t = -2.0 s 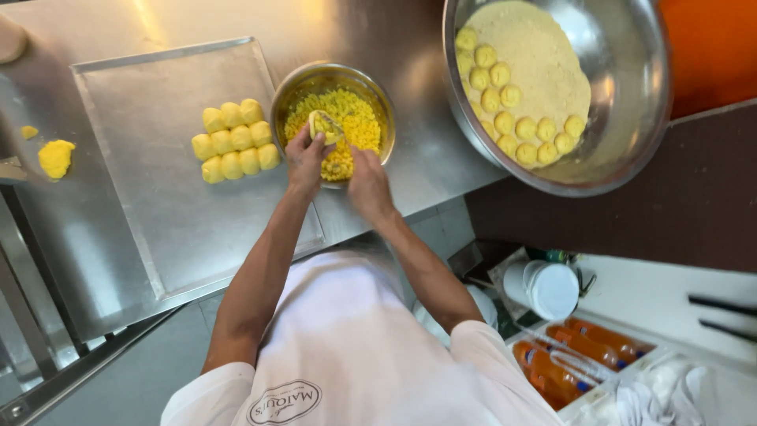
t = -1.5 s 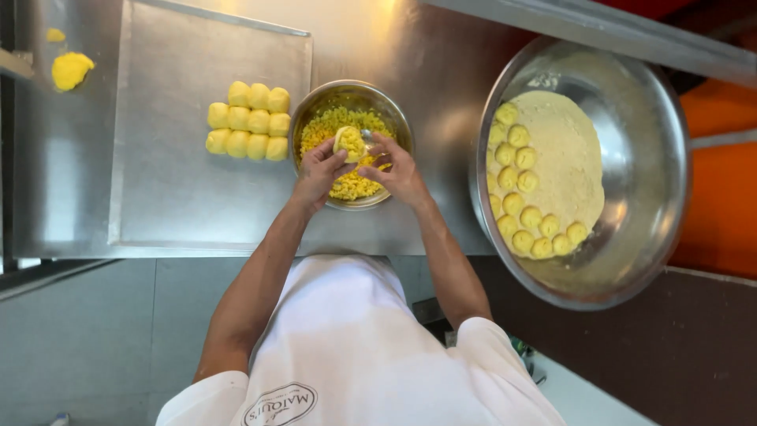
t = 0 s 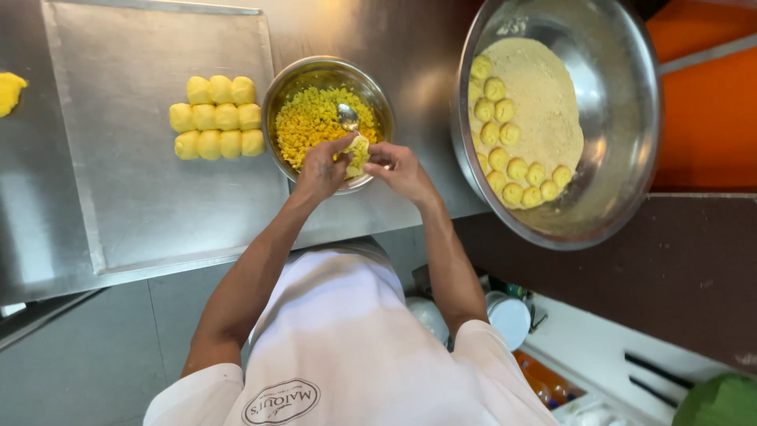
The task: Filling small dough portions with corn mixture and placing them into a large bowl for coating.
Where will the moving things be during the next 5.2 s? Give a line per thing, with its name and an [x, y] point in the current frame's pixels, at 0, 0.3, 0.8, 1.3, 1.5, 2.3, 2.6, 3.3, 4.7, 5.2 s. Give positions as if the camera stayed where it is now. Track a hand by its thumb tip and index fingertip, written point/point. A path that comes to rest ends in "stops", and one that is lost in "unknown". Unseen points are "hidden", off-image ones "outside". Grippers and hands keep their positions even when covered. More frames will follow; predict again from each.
yellow dough portion: [356, 155] [346, 129] [333, 146] [336, 163] [337, 164] [481, 203] [468, 207] [407, 205] [405, 225] [567, 201]
left hand: [350, 156]/[355, 133] [337, 147]/[336, 117] [319, 148]/[324, 127] [328, 180]/[336, 137] [331, 175]/[334, 141] [471, 210]/[481, 185] [453, 233]/[463, 209] [403, 207]/[404, 202] [393, 234]/[397, 203] [569, 211]/[573, 188]
right hand: [364, 167]/[364, 151] [349, 137]/[354, 132] [329, 137]/[339, 139] [342, 167]/[349, 163] [342, 194]/[353, 150] [465, 213]/[481, 196] [457, 218]/[464, 209] [425, 210]/[425, 199] [400, 226]/[417, 210] [564, 204]/[566, 187]

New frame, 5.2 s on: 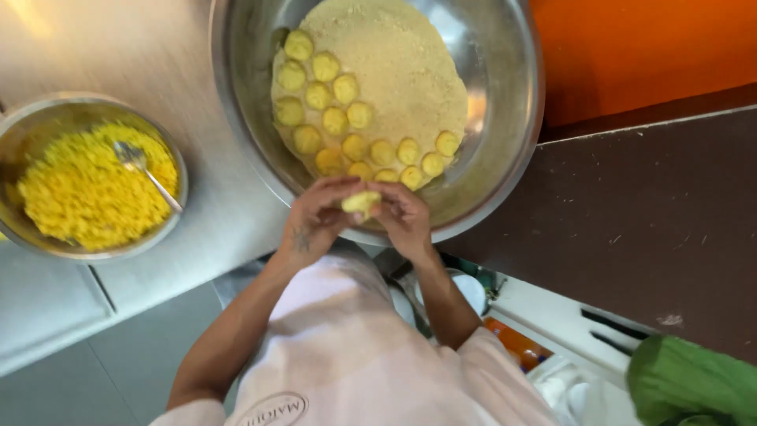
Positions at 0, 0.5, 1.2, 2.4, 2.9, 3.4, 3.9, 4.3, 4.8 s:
yellow dough portion: [361, 204] [390, 109] [383, 123] stops
yellow dough portion: outside outside outside [74, 241] [96, 268] [103, 302] [58, 287] [50, 274] [67, 263]
metal spoon: [148, 174] [148, 174] [148, 174] [148, 174] [148, 174] [127, 162] [111, 165] [101, 208] [102, 209]
left hand: [365, 216]/[362, 185] [303, 200]/[283, 160] outside outside [31, 298]/[31, 278] [41, 341]/[16, 321] outside outside outside
right hand: [369, 204]/[372, 179] [388, 111]/[387, 96] [316, 143]/[333, 125] [1, 271]/outside outside/[20, 288] [143, 174]/[149, 172] [127, 166]/[137, 170] [108, 207]/[124, 220] [104, 202]/[121, 210]

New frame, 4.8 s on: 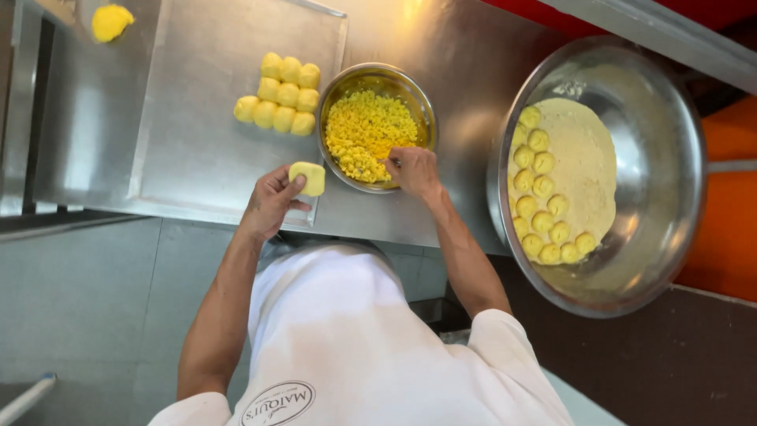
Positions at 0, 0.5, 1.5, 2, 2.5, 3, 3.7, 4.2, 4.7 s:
yellow dough portion: [306, 179] [318, 162] [383, 139] [369, 136] [379, 133] [374, 140] [382, 135] [383, 136] [381, 145]
metal spoon: [384, 161] [389, 167] [392, 155] [380, 149] [406, 135] [435, 146] stops
left hand: [305, 179]/[308, 172] [320, 161]/[323, 152] [383, 145]/[378, 129] [367, 138]/[366, 118] [377, 133]/[385, 113] [371, 140]/[377, 122] [384, 137]/[388, 115] [384, 134]/[388, 116] [366, 143]/[384, 122]
right hand: [387, 158]/[396, 169] [393, 165]/[402, 171] [392, 183]/[394, 171] [378, 182]/[382, 165] [422, 143]/[416, 136] [372, 146]/[379, 143] [395, 147]/[393, 132] [398, 131]/[396, 128] [387, 140]/[388, 138]

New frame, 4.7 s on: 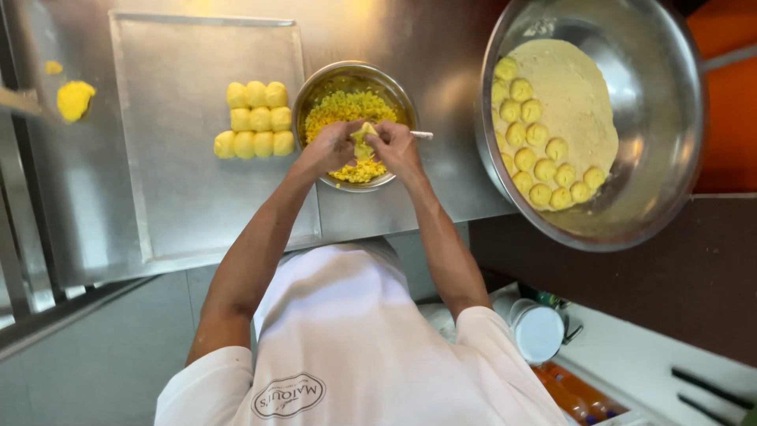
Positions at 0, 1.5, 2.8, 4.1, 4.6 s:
yellow dough portion: [364, 140] [324, 143] [360, 141] [366, 149] [361, 146]
metal spoon: [414, 134] [414, 134] [414, 134] [384, 130] [380, 126]
left hand: [348, 144]/[360, 119] [313, 149]/[317, 124] [349, 142]/[361, 122] [355, 153]/[366, 132] [352, 150]/[362, 128]
right hand: [367, 136]/[368, 134] [351, 172]/[339, 161] [372, 149]/[363, 137] [401, 146]/[401, 127] [362, 147]/[361, 129]

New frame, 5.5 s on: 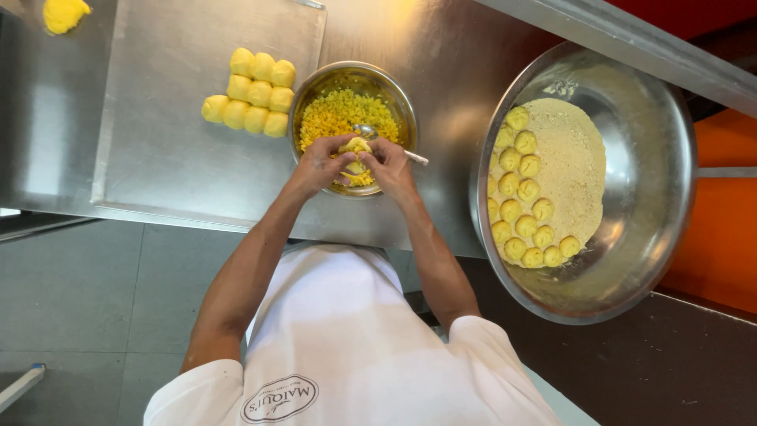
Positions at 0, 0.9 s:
yellow dough portion: [356, 154] [381, 173]
left hand: [356, 153]/[357, 132] [379, 173]/[384, 159]
right hand: [359, 153]/[362, 148] [383, 177]/[386, 165]

